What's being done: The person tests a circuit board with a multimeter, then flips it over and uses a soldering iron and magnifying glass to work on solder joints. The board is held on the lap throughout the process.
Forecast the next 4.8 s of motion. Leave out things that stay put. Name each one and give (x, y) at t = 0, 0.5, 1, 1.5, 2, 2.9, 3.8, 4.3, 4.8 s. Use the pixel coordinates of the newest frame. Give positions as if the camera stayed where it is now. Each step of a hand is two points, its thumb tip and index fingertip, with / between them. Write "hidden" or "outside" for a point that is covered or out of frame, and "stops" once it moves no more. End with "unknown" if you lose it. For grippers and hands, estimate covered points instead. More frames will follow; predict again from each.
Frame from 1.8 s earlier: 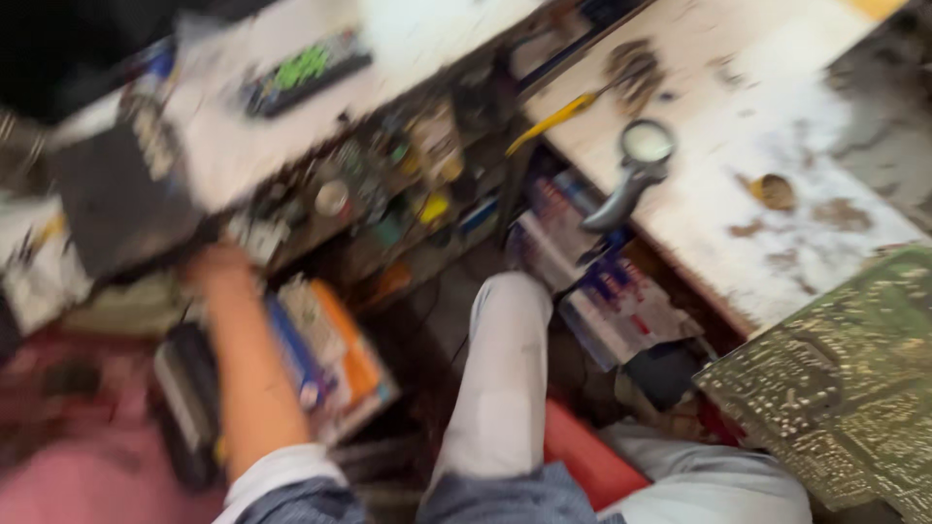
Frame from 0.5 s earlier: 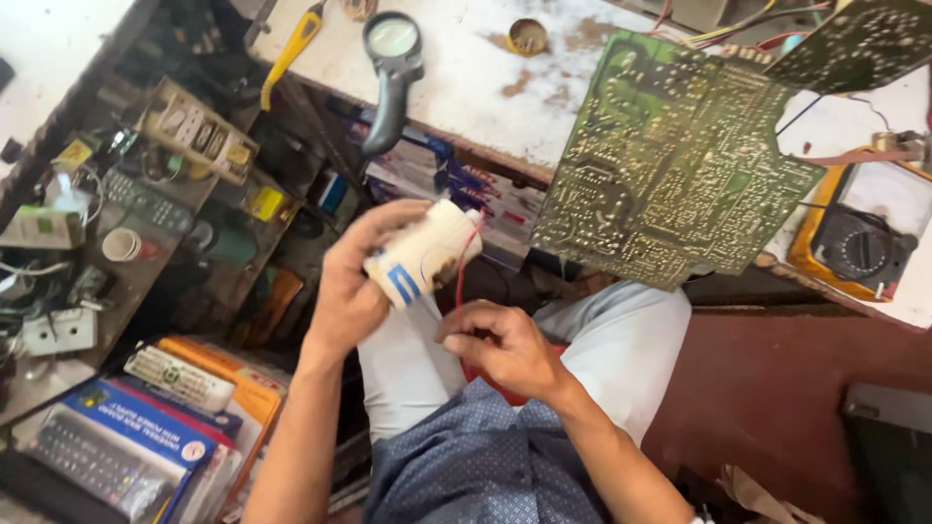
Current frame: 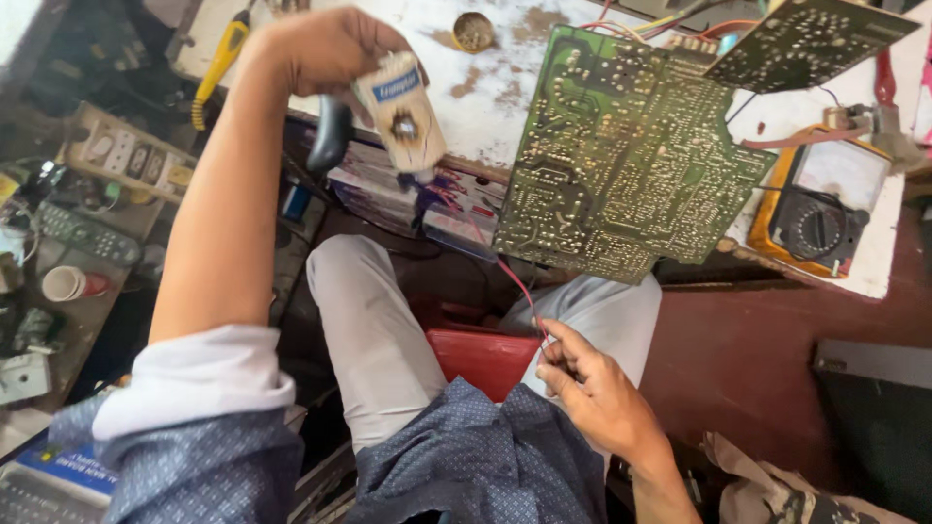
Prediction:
white test bulb with wire leads: (403, 116) (407, 76) stops
right hand: (542, 375)/(539, 325) (563, 362)/(551, 341) (527, 294)/(515, 286) (535, 328)/(528, 301) (560, 281)/(549, 264) (581, 244)/(586, 241) (588, 242)/(592, 239) (582, 239)/(586, 236) (589, 228)/(593, 223)

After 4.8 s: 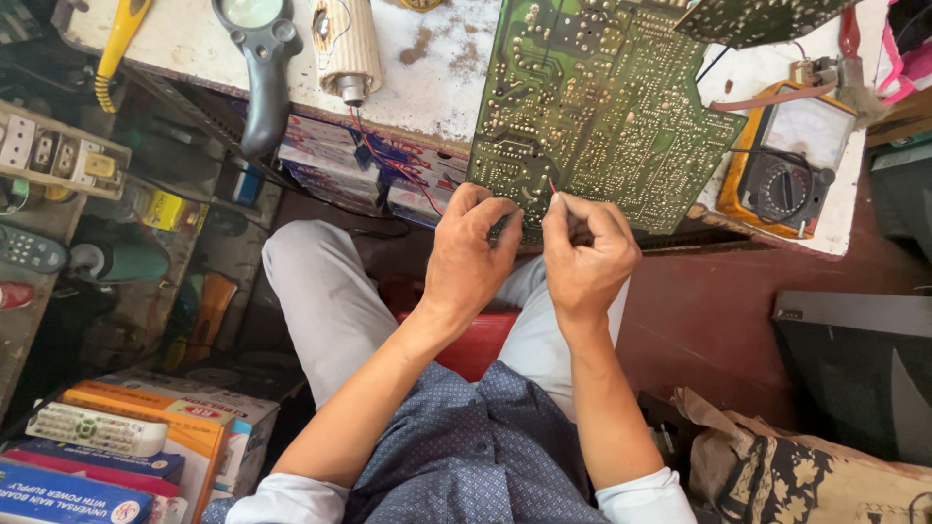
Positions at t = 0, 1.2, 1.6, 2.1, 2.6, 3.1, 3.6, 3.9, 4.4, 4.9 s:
white test bulb with wire leads: (347, 42) (347, 42) (347, 42) (347, 42) (347, 42) (347, 42) (347, 42) (347, 42) (350, 10) (225, 190)
left hand: (518, 218)/(513, 204) (518, 219)/(514, 204) (518, 219)/(513, 205) (519, 218)/(512, 204) (518, 218)/(512, 204) (519, 218)/(513, 205) (423, 165)/(412, 154) (432, 199)/(434, 175) (388, 50)/(307, 20) (273, 196)/(241, 187)
right hand: (557, 201)/(561, 196) (555, 189)/(558, 186) (558, 193)/(562, 188) (558, 192)/(562, 188) (556, 186)/(559, 182) (555, 190)/(559, 184) (493, 216)/(493, 200) (458, 190)/(463, 167) (472, 284)/(478, 274) (497, 281)/(500, 274)

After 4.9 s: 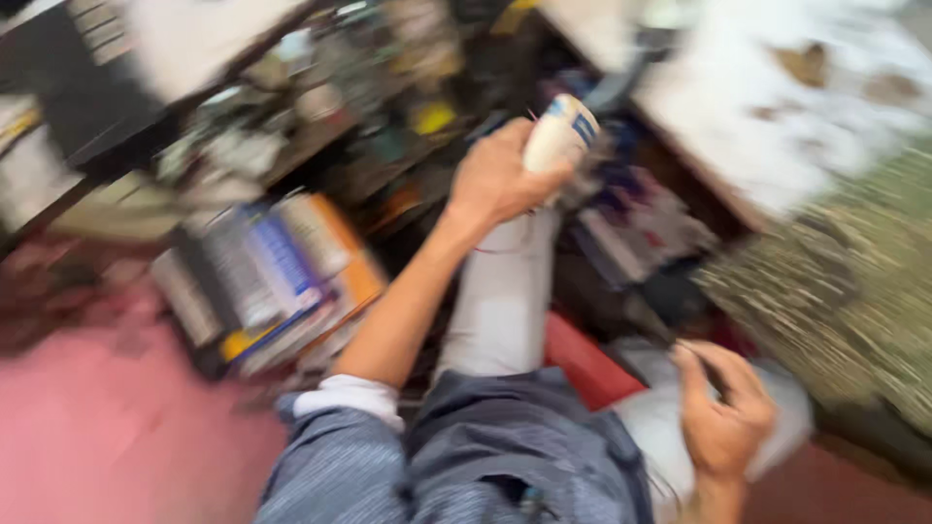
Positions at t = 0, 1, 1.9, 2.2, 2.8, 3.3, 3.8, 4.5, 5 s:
small round flux tin: (801, 63) (801, 63) (801, 63) (801, 63) (801, 63) (801, 63) (801, 63) (781, 93) (711, 200)
small yellow screwdriver: hidden hidden hidden (666, 225) (668, 214) (673, 280) (680, 376) (791, 424) (749, 263)
wooden tool drawer: hidden hidden (667, 190) (657, 233) (644, 230) (649, 218) hidden hidden hidden
right hand: (682, 351)/(689, 348) (615, 365)/(621, 357) (679, 207)/(699, 194) (639, 275)/(647, 251) (653, 227)/(667, 226) (647, 230)/(653, 208) (663, 363)/(678, 343) (771, 399)/(801, 389) (739, 261)/(755, 245)

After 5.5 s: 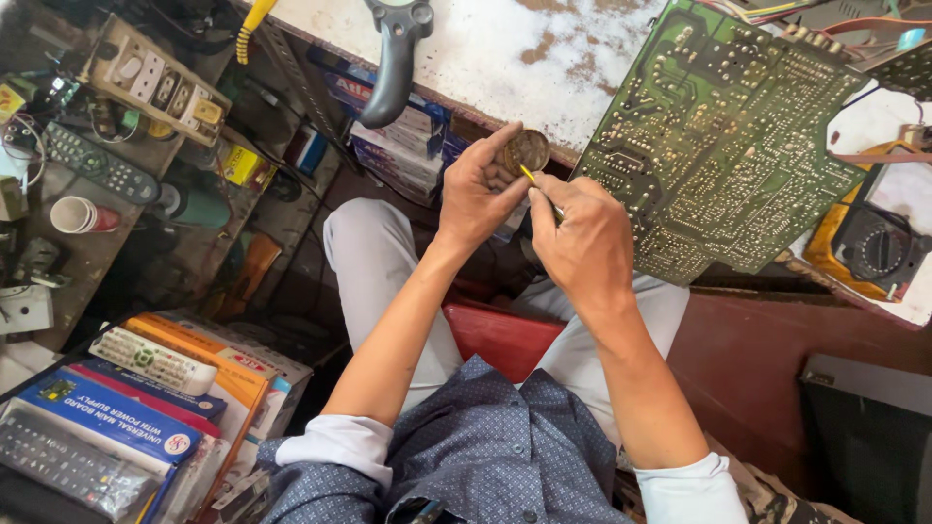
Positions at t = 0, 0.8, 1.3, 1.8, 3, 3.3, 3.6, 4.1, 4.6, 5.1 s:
grey magnifying glass: (398, 36) (398, 36) (398, 36) (391, 40) (605, 229) (606, 233) stops
small round flux tin: (526, 151) (517, 125) (515, 98) stops
small yellow screwdriver: (542, 192) (589, 215) (678, 251) (692, 273) (669, 220) (668, 217) (669, 216) (671, 213) (678, 216) (668, 222)
left hand: (530, 177)/(516, 123) (537, 143)/(506, 95) (451, 76)/(427, 56) (405, 60)/(374, 41) (604, 282)/(583, 243) (604, 285)/(584, 243) (603, 283)/(579, 242) (602, 284)/(581, 244) stops
right hand: (535, 191)/(535, 174) (604, 208)/(588, 201) (691, 274)/(684, 263) (699, 293)/(700, 276) (659, 221)/(662, 198) (652, 217)/(651, 195) (653, 215)/(648, 192) (661, 215)/(660, 193) (656, 210)/(652, 191) (657, 218)/(652, 200)

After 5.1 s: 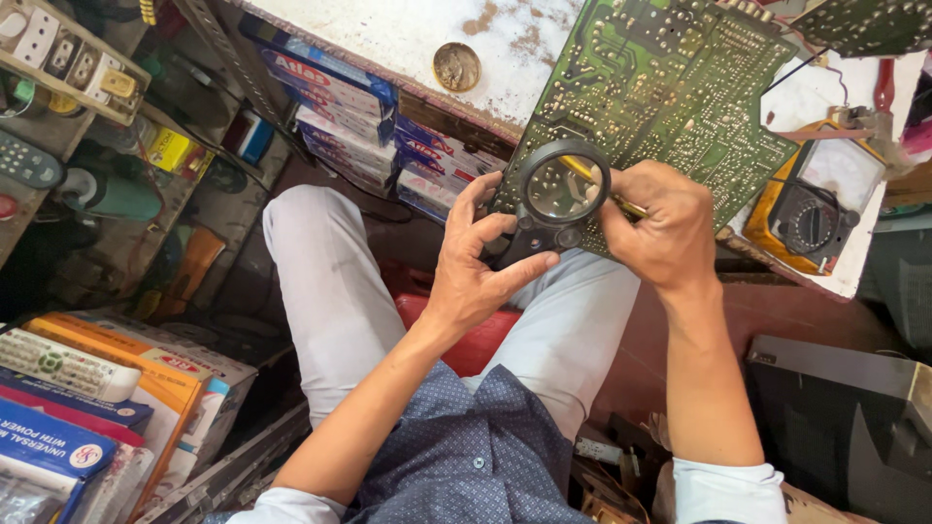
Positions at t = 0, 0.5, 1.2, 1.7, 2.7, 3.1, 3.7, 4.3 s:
grey magnifying glass: (553, 213) (553, 214) (552, 215) (552, 216) (300, 208) (193, 251) (181, 250) (333, 217)
yellow soldering iron: outside outside outside outside outside outside outside (586, 129)
small yellow screwdriver: (612, 195) (607, 199) (591, 187) (590, 187) outside (400, 1) stops
left hand: (551, 265)/(530, 226) (552, 267)/(531, 225) (551, 268)/(528, 224) (551, 269)/(530, 227) (336, 239)/(327, 236) (229, 279)/(222, 270) (228, 277)/(216, 267) (352, 260)/(345, 236)
right hand: (601, 192)/(595, 173) (589, 190)/(592, 180) (588, 203)/(589, 184) (589, 210)/(589, 191) (413, 1)/outside (255, 21)/outside outside (574, 154)/(560, 103)

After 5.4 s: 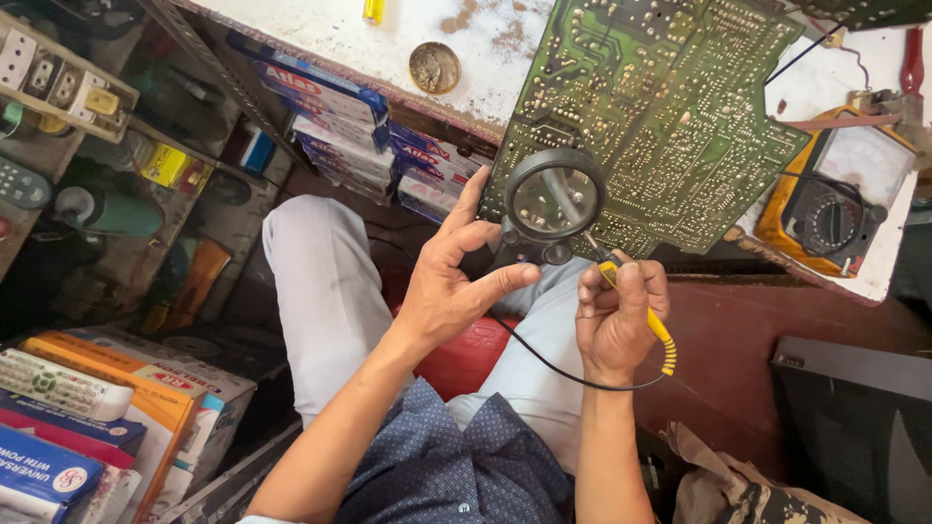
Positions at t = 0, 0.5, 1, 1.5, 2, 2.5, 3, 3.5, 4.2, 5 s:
yellow soldering iron: (628, 291) (608, 292) (602, 294) (586, 299) (594, 299) (593, 297) (593, 297) (596, 296) stops
right hand: (636, 269)/(621, 269) (622, 274)/(608, 277) (616, 279)/(606, 272) (601, 285)/(588, 290) (609, 287)/(596, 284) (608, 283)/(594, 288) (608, 283)/(597, 282) (610, 283)/(598, 288) (617, 283)/(604, 276) (619, 276)/(603, 286)

